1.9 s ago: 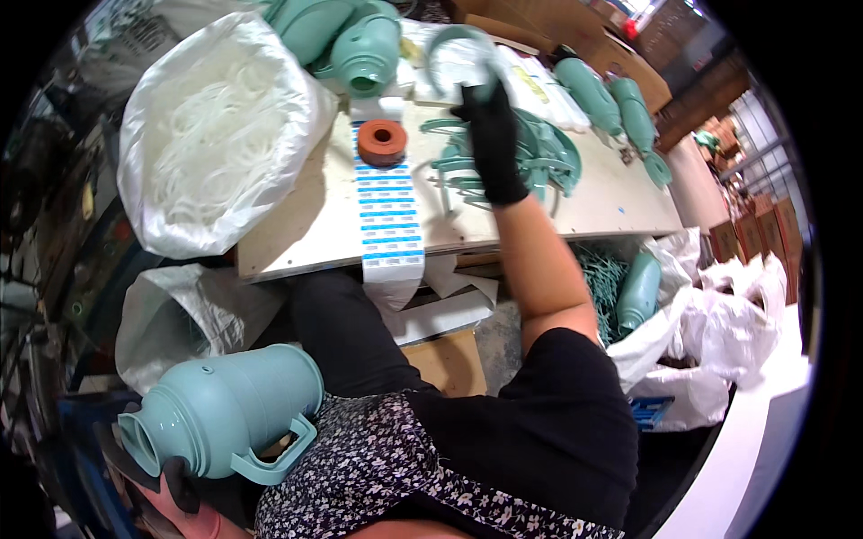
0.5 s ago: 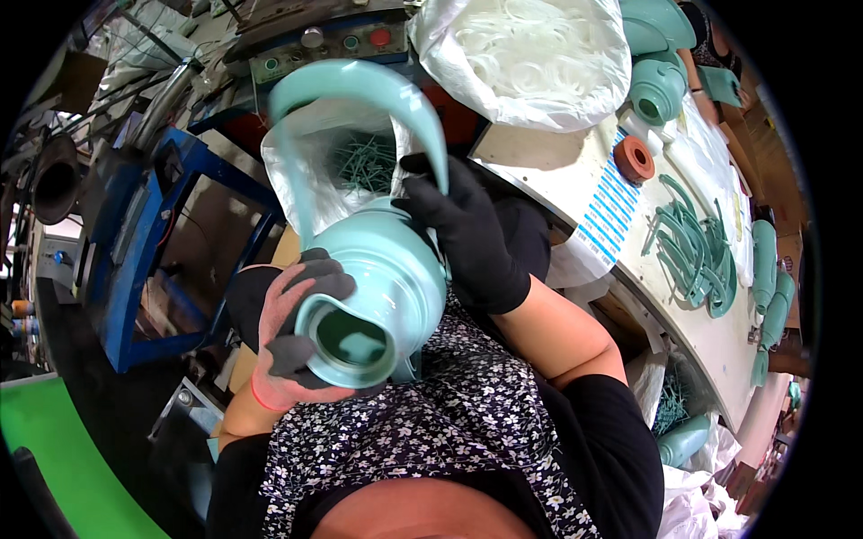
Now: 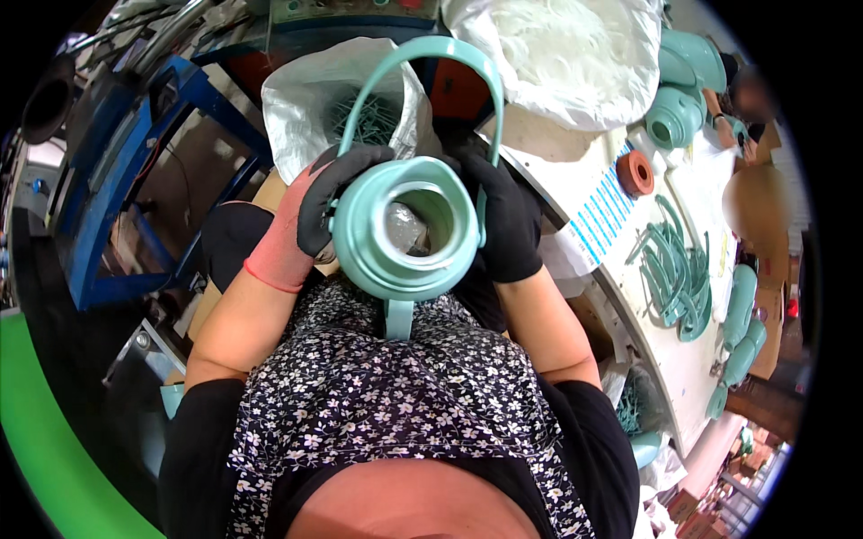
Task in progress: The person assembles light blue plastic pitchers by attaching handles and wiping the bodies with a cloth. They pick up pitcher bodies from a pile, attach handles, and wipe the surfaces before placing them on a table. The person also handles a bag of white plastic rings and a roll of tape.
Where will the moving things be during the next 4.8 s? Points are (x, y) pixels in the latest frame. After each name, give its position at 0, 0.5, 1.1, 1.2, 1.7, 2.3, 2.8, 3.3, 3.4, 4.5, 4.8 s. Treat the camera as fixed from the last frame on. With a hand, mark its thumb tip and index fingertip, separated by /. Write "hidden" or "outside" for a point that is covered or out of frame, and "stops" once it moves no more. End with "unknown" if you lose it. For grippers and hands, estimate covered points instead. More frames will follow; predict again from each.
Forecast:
light blue plastic pitcher: (406, 229) (419, 236) (463, 206) (449, 235) (468, 246) (744, 216) hidden hidden hidden hidden hidden
curved light blue carrying handle: (434, 47) (419, 60) (474, 145) (478, 175) (507, 206) (724, 190) hidden hidden hidden hidden hidden
light blue plastic pitcher: hidden (175, 407) (175, 407) (175, 407) (175, 407) (175, 407) (175, 407) (198, 407) (202, 415) (96, 388) outside
left hand: (376, 199)/(389, 160) (376, 158)/(377, 124) (324, 162)/(336, 151) (336, 201)/(349, 172) (389, 217)/(360, 152) (323, 214)/(327, 153) (256, 342)/(244, 337) (210, 444)/(215, 456) (211, 462)/(218, 472) (112, 275)/(97, 269) (352, 268)/(321, 224)
right hand: (475, 159)/(464, 163) (517, 195)/(509, 157) (623, 224)/(640, 189) (597, 239)/(603, 213) (587, 287)/(577, 271) (701, 255)/(712, 258) (465, 158)/(460, 128) (424, 170)/(411, 151) (429, 172)/(416, 152) (363, 213)/(345, 184) (351, 286)/(339, 221)

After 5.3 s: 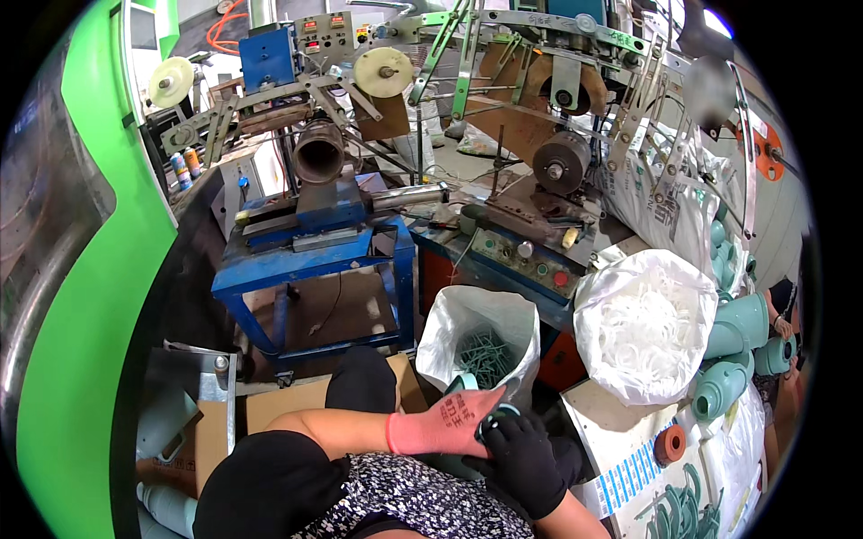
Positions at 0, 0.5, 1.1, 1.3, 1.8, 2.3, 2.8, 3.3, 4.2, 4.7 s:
light blue plastic pitcher: (472, 424) (523, 420) (482, 430) (474, 416) (505, 328) (462, 334) (469, 406) (511, 445) (496, 433) (485, 460)
white plastic ring: hidden hidden hidden hidden hidden (652, 343) (595, 377) (528, 452) hidden hidden
left hand: (493, 453)/(506, 384) (534, 440)/(568, 350) (523, 486)/(565, 426) (531, 487)/(574, 433) (514, 363)/(511, 343) (439, 377)/(447, 345) (462, 439)/(476, 414) (498, 479)/(536, 423) (508, 518)/(566, 485) (469, 387)/(466, 396)
right hand: (475, 459)/(485, 430) (521, 438)/(527, 409) (506, 483)/(526, 468) (511, 478)/(535, 452) (641, 342)/(647, 321) (654, 356)/(653, 346) (587, 389)/(595, 375) (521, 481)/(532, 457) (521, 514)/(516, 510) (520, 528)/(519, 515)

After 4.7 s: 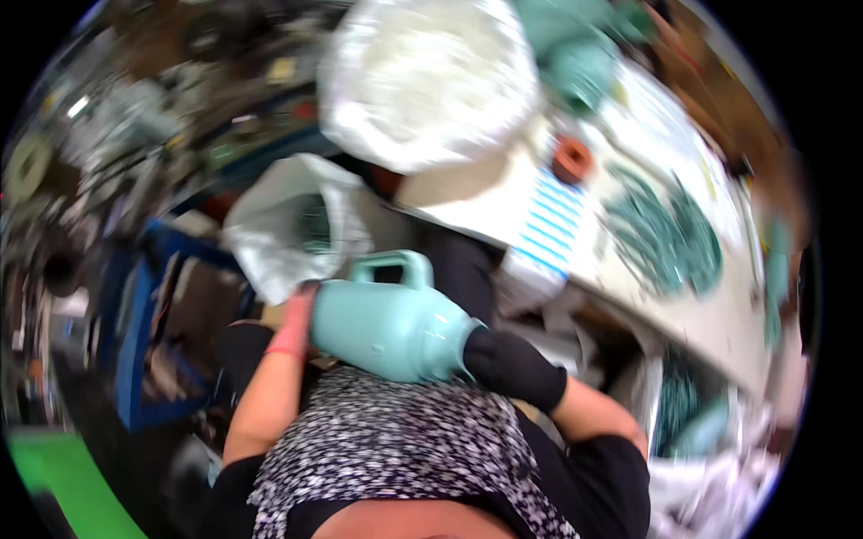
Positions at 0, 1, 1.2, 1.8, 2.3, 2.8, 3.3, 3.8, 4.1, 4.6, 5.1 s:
light blue plastic pitcher: (391, 327) (301, 286) (293, 290) (302, 295) (290, 287) (362, 266) (358, 316) (341, 312) (347, 313) (355, 306) (319, 334)
curved light blue carrying handle: hidden hidden hidden hidden hidden hidden hidden (635, 195) (645, 180) (647, 116) (572, 78)
small blue and white sticker: hidden (539, 240) (540, 239) (350, 234) (265, 241) hidden hidden hidden hidden hidden hidden
left hand: (317, 280)/(327, 286) (214, 203)/(222, 199) (205, 217)/(211, 211) (216, 200)/(217, 185) (193, 193)/(192, 180) (206, 326)/(194, 303) (293, 311)/(286, 273) (351, 354)/(339, 329) (334, 355)/(322, 318) (339, 335)/(328, 302) (271, 365)/(244, 333)
right hand: (474, 371)/(460, 363) (540, 252)/(542, 242) (542, 249)/(546, 241) (371, 228)/(359, 183) (335, 238)/(342, 184) (438, 269)/(459, 206) (569, 229)/(585, 213) (623, 233)/(623, 224) (636, 232)/(634, 223) (625, 174)/(623, 166) (578, 180)/(587, 164)

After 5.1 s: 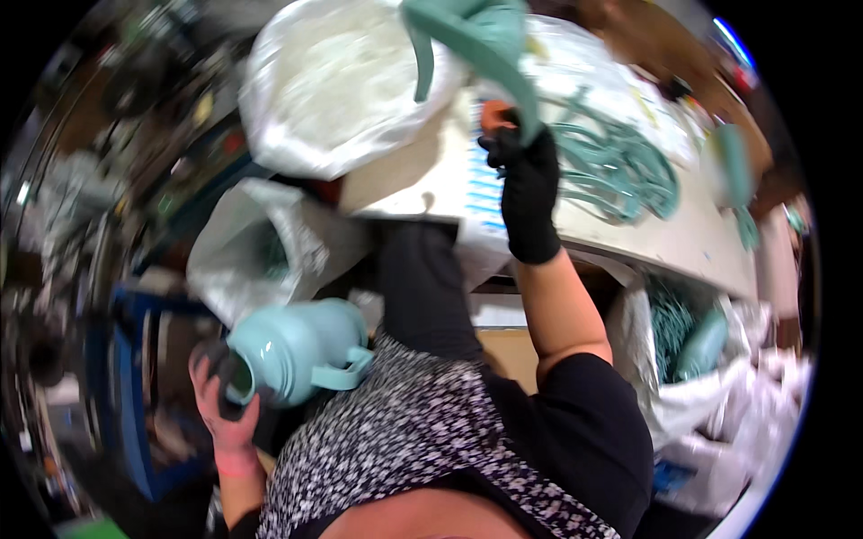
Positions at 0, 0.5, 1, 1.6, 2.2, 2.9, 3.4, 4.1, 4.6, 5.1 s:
light blue plastic pitcher: (294, 350) (271, 388) (266, 384) (356, 299) (336, 291) (310, 307) (324, 298) (346, 297) (326, 300) (529, 47)
curved light blue carrying handle: (465, 40) (210, 134) (259, 213) (278, 171) (251, 188) (235, 206) (230, 198) (237, 190) (234, 163) outside
left hand: (261, 393)/(227, 369) (297, 433)/(265, 455) (301, 426)/(242, 448) (261, 315)/(271, 285) (235, 315)/(246, 293) (240, 302)/(249, 282) (229, 293)/(239, 284) (236, 284)/(247, 281) (221, 271)/(204, 233) (209, 275)/(195, 243)
right hand: (497, 134)/(503, 116) (280, 236)/(267, 254) (300, 258)/(276, 250) (348, 224)/(337, 235) (282, 238)/(278, 245) (258, 348)/(209, 299) (275, 360)/(225, 311) (318, 371)/(270, 330) (312, 371)/(282, 311) (630, 148)/(677, 132)

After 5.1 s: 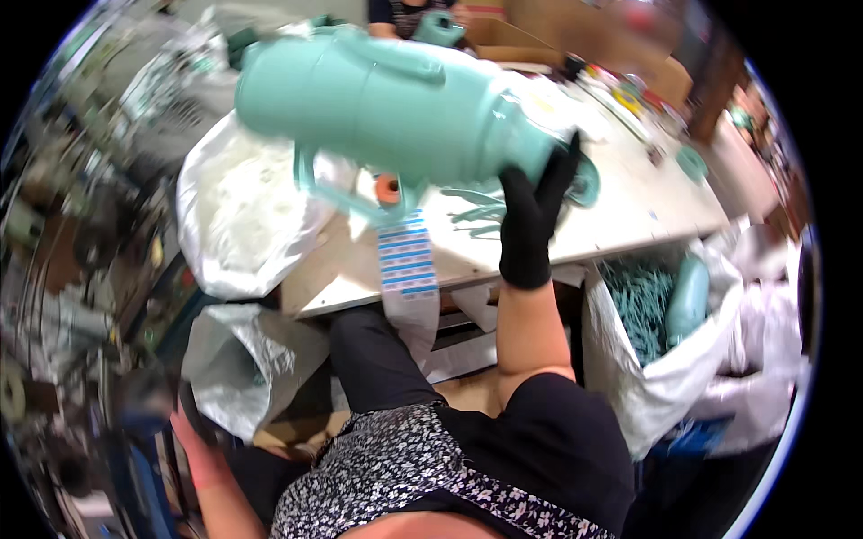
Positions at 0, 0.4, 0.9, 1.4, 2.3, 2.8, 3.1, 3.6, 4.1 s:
light blue plastic pitcher: (398, 115) (459, 92) stops
curved light blue carrying handle: (384, 57) (480, 75) (480, 75) (480, 75) (480, 75) (480, 75) hidden hidden hidden
light blue plastic pitcher: (686, 296) (686, 296) (688, 299) (702, 274) (419, 308) (436, 310) (427, 361) (489, 329) (711, 249)
thin light blue plastic stick: hidden hidden hidden hidden (530, 233) (567, 267) (573, 325) (646, 287) hidden
left hand: (196, 389)/(179, 365) (225, 385)/(217, 370) (208, 418)/(200, 412) (213, 417)/(207, 410) (309, 343)/(320, 327) (313, 348)/(321, 326) (325, 390)/(320, 364) (358, 370)/(352, 335) (320, 370)/(316, 341)
right hand: (486, 174)/(538, 127) (565, 150)/(583, 142) (664, 322)/(670, 324) (673, 323)/(679, 326) (522, 267)/(534, 238) (531, 318)/(532, 287) (523, 376)/(520, 344) (576, 320)/(585, 298) (735, 192)/(738, 185)

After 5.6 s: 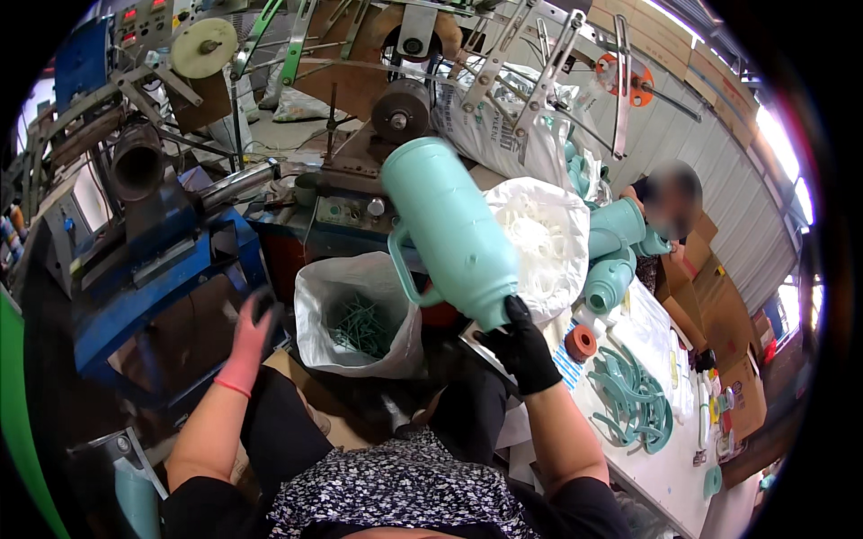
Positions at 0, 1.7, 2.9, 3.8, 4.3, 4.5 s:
light blue plastic pitcher: (452, 232) (402, 120) stops
left hand: (277, 317)/(268, 295) (283, 375)/(275, 350) (298, 374)/(291, 348) (291, 379)/(284, 358) (126, 382)/(121, 375) (95, 400)/(93, 399)
right hand: (515, 295)/(500, 290) (406, 171)/(390, 171) (274, 214)/(270, 218) (315, 400)/(316, 388) (322, 383)/(317, 379) (357, 382)/(355, 379)

